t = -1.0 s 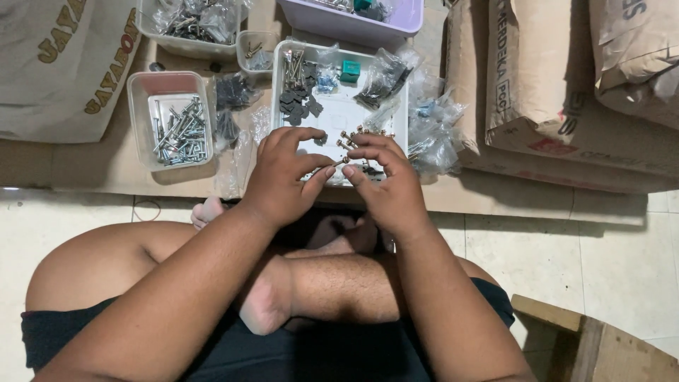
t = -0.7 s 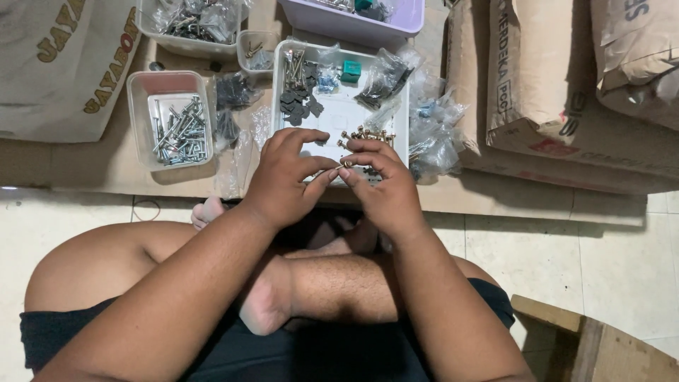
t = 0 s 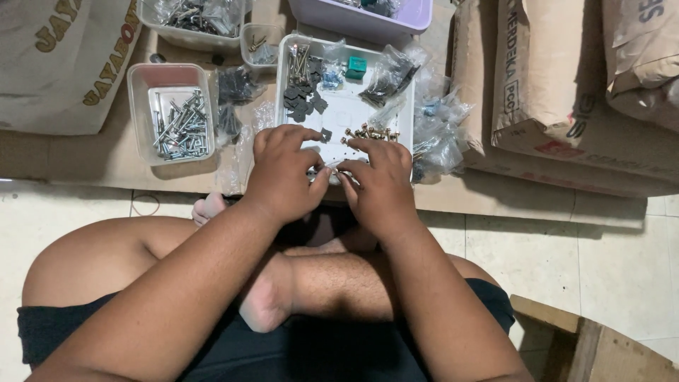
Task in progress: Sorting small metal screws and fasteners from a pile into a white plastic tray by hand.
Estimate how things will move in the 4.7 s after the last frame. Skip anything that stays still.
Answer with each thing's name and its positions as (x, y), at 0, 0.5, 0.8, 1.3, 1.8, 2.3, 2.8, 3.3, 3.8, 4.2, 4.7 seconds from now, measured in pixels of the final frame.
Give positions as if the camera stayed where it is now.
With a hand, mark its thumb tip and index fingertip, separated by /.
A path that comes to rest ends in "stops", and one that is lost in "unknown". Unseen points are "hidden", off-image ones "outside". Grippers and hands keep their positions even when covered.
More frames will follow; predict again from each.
brass screw: (333, 169) (349, 166) (386, 146) hidden hidden hidden hidden hidden hidden hidden hidden
brass screw: hidden hidden hidden hidden (367, 141) (344, 167) (332, 168) (330, 167) (327, 171) stops
left hand: (325, 168)/(316, 172) (327, 171)/(316, 167) (327, 169)/(319, 164) (339, 179)/(332, 163) (329, 165)/(334, 151) (335, 169)/(344, 163) (322, 171)/(318, 163) (322, 175)/(317, 169) (325, 178)/(317, 171) (323, 176)/(319, 163) (320, 175)/(316, 170)
right hand: (342, 176)/(343, 169) (352, 173)/(346, 164) (381, 153)/(387, 140) (367, 153)/(377, 143) (366, 146)/(371, 142) (340, 176)/(340, 168) (360, 159)/(359, 148) (355, 169)/(355, 164) (348, 176)/(350, 179) (348, 177)/(351, 180) (342, 181)/(346, 183)

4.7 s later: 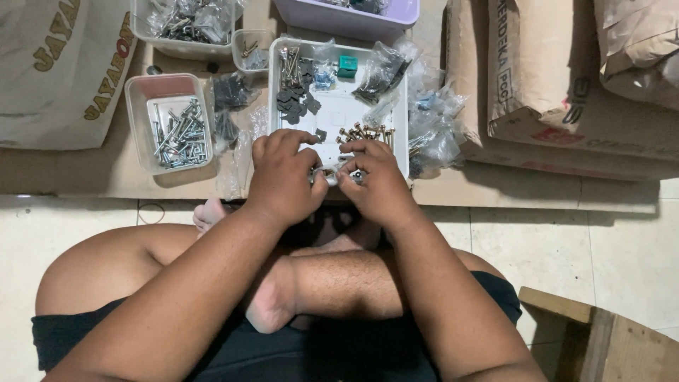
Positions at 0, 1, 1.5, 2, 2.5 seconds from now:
left hand: (318, 173)/(314, 169) (323, 169)/(314, 168) (325, 175)/(331, 162) (325, 174)/(322, 153) (330, 174)/(326, 167)
right hand: (340, 179)/(344, 180) (348, 175)/(352, 176) (357, 160)/(357, 169) (353, 170)/(356, 172) (348, 174)/(355, 177)

